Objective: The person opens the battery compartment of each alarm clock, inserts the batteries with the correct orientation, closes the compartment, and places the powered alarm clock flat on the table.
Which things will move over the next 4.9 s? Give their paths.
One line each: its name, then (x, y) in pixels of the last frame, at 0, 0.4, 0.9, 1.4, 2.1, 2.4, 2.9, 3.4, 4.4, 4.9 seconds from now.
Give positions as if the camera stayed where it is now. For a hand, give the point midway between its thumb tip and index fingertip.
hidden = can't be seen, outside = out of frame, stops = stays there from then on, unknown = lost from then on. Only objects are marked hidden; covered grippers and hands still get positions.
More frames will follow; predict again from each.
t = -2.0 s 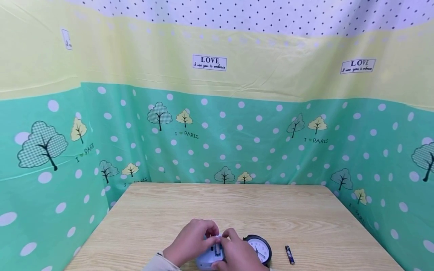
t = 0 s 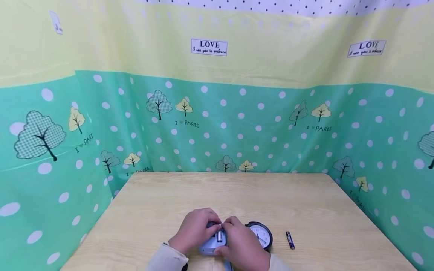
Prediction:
light blue alarm clock: (213, 241) (213, 240) (213, 239) (213, 239) (213, 239) (214, 239) (214, 238) (214, 237) (214, 235) (215, 231)

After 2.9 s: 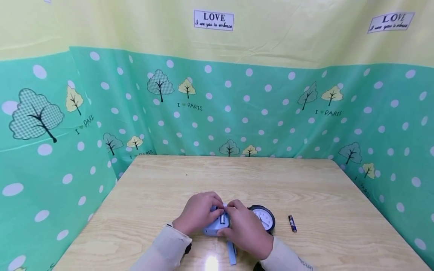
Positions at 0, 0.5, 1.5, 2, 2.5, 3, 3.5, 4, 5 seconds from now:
light blue battery cover: (232, 253) (232, 253) (232, 253) (232, 253) (232, 253) (232, 253) (232, 249) (232, 248) (232, 238)
left hand: (222, 211) (222, 211) (221, 216) (216, 218) (214, 221) stops
right hand: (217, 222) (217, 222) (217, 222) (220, 221) (226, 229) (234, 249) (233, 251) (232, 251) (232, 241)

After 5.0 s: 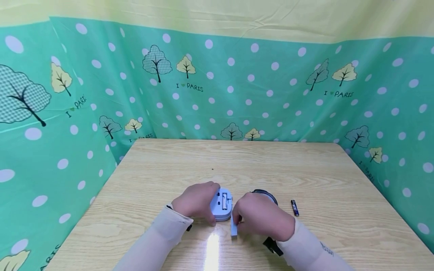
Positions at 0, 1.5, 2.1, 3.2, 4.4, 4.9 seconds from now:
light blue battery cover: (234, 226) (227, 204) (225, 202) stops
right hand: (234, 229) (227, 208) (225, 205) stops

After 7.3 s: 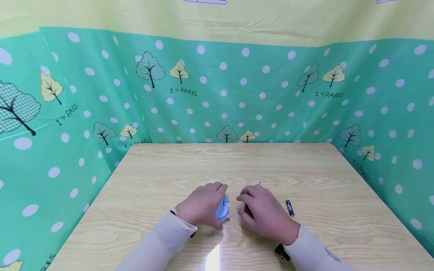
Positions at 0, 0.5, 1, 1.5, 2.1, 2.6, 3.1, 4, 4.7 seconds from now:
light blue alarm clock: (220, 209) (216, 210) (209, 201) (209, 201) (210, 202) (220, 208) (217, 208) (217, 203) (217, 197)
black twin-bell alarm clock: (251, 209) (254, 208) (257, 206) (259, 206) (264, 207) (262, 207) (262, 208) hidden (266, 210)
left hand: (222, 208) (231, 214) (238, 214) (242, 212) (232, 213) (220, 214) (210, 208) (213, 206) (216, 200)
right hand: (237, 208) (241, 210) (244, 208) (246, 208) stops

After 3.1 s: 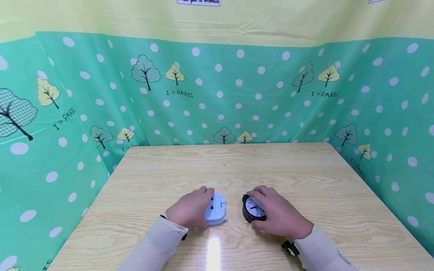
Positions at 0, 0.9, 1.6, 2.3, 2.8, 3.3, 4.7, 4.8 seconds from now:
light blue alarm clock: (214, 209) (214, 204) (214, 198) (211, 196) stops
left hand: (207, 209) (210, 207) (212, 201) (212, 195) (212, 193) (212, 192) (251, 208) (251, 208)

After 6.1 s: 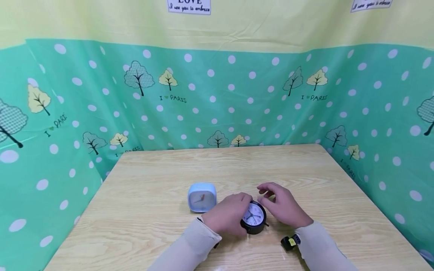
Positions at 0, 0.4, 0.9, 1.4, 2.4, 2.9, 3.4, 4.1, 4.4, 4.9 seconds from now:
black twin-bell alarm clock: (253, 217) (252, 217) (251, 217) (252, 215) (248, 207) (250, 203) stops
left hand: (246, 219) (245, 219) (244, 219) (247, 218) (244, 207) (246, 198) (242, 195) (243, 195) (243, 197) (241, 203)
right hand: (256, 193) (256, 193) (255, 193) (256, 193) (255, 193) (253, 196) (255, 199) (254, 205) (254, 209) (254, 210)

